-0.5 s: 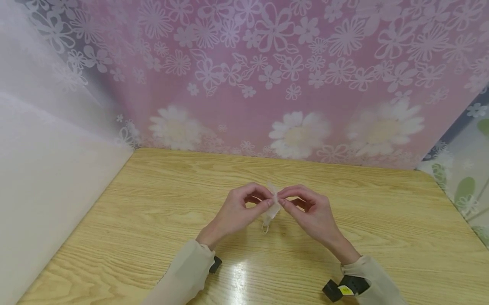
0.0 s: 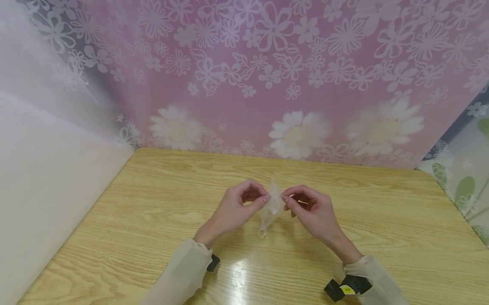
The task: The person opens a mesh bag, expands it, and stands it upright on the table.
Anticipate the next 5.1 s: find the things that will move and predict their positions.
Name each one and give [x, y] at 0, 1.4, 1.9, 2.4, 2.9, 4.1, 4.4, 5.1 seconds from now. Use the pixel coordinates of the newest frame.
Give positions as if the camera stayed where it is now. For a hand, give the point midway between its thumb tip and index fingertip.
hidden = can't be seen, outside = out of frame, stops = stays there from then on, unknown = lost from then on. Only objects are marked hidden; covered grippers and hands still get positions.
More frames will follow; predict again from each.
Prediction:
small white mesh drawstring bag: [272, 208] [274, 205] [273, 204] [272, 207] [271, 199] [272, 199] [269, 193] [272, 196]
left hand: [274, 197] [277, 196] [275, 198] [277, 195] [269, 190] [268, 193] [263, 190] [271, 193]

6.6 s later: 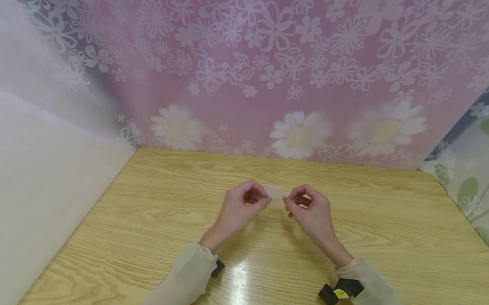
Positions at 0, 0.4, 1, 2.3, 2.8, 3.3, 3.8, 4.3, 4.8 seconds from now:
left hand: [273, 199] [274, 200] [273, 200] [263, 193] [263, 195] [269, 197] stops

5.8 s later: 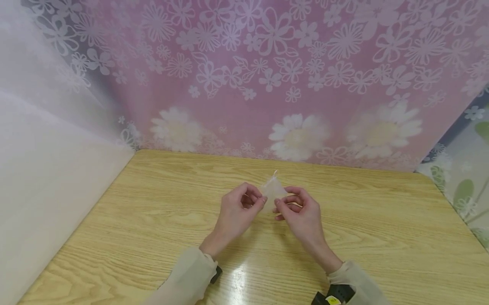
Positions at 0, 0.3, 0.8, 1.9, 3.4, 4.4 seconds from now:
small white mesh drawstring bag: [273, 193] [274, 191] [270, 205] [264, 211] [268, 205] [269, 195]

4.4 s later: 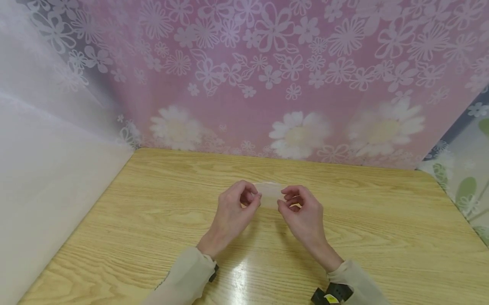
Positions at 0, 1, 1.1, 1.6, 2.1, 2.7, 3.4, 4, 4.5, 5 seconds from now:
small white mesh drawstring bag: [269, 194] [269, 187] [269, 184] [268, 183] [268, 181] [266, 180] [272, 188] [274, 195] [273, 199] [272, 203]
left hand: [262, 195] [265, 196] [264, 196] [260, 195] [260, 190] [258, 185] [261, 192] [262, 198] [263, 197] [264, 201]
right hand: [286, 197] [284, 196] [284, 198] [284, 200] [286, 202] [289, 200] [293, 194] [296, 195] [296, 199] [291, 204]

